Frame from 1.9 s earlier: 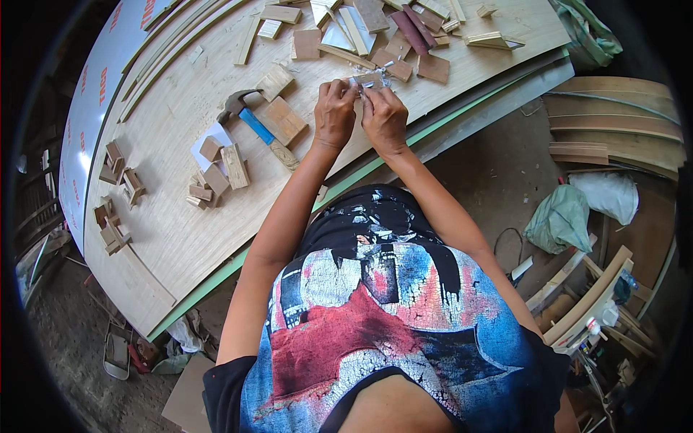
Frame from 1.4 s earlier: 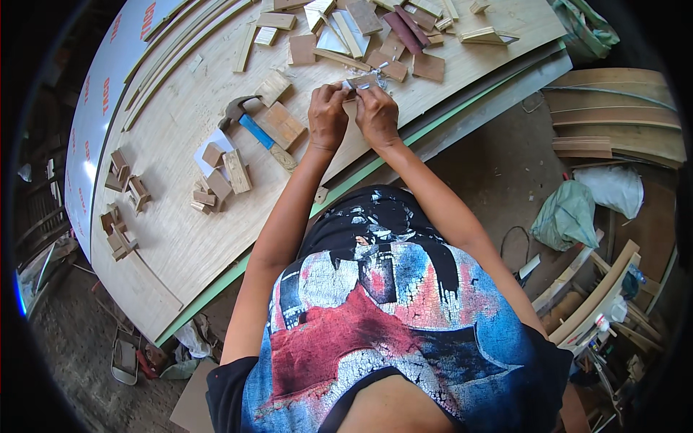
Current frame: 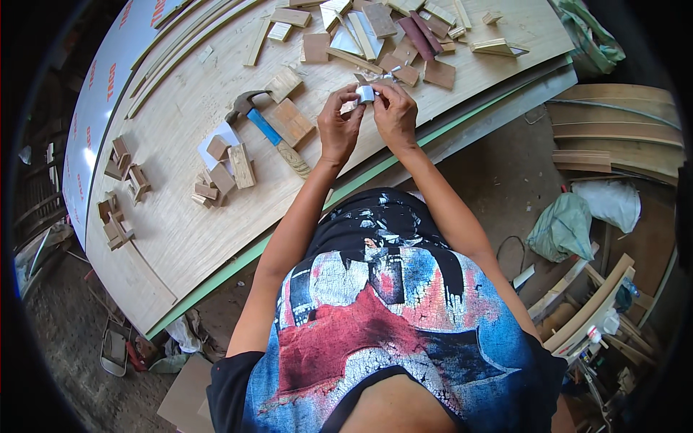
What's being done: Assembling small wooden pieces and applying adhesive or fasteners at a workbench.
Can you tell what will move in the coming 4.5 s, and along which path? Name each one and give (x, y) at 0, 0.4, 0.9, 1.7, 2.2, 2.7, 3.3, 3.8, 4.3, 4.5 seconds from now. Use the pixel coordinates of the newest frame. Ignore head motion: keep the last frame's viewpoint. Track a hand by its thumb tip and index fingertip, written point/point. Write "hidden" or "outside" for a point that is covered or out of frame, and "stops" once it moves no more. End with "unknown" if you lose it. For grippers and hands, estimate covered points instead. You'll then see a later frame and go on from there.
left hand: (363, 104)/(358, 93) (360, 104)/(353, 91) (350, 95)/(349, 90) (352, 104)/(361, 93) stops

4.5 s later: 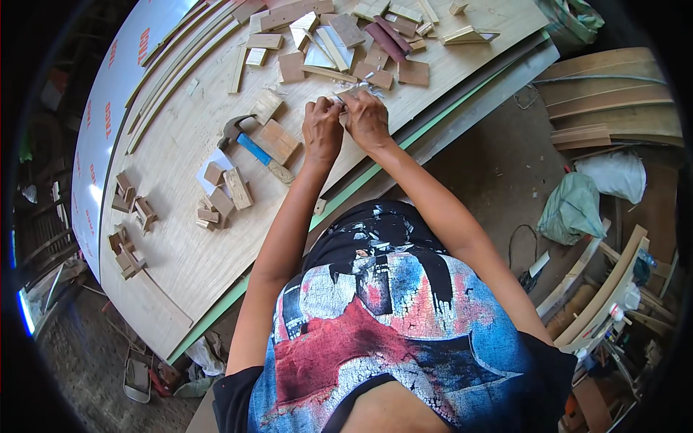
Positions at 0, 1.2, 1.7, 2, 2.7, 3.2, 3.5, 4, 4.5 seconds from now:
right hand: (347, 104)/(345, 99) (359, 105)/(361, 99) (353, 108)/(355, 101) (355, 108)/(355, 101) (354, 112)/(348, 104) (352, 112)/(347, 101) (353, 110)/(349, 106) stops

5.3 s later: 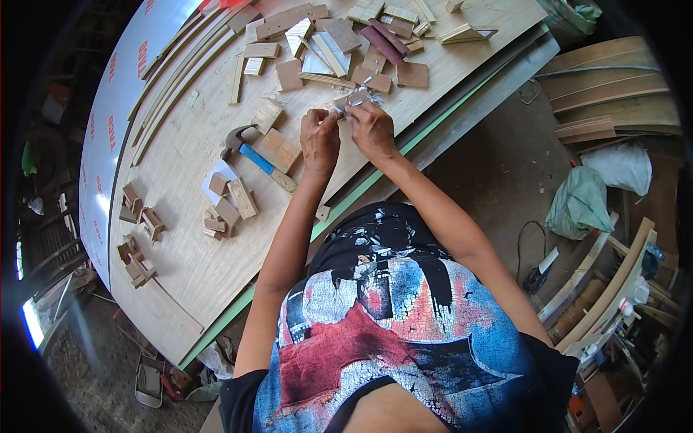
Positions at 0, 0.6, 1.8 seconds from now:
small white-faced wood block: (335, 111) (336, 111) (365, 90)
right hand: (352, 116)/(349, 109) (363, 109)/(361, 104) (375, 89)/(371, 80)

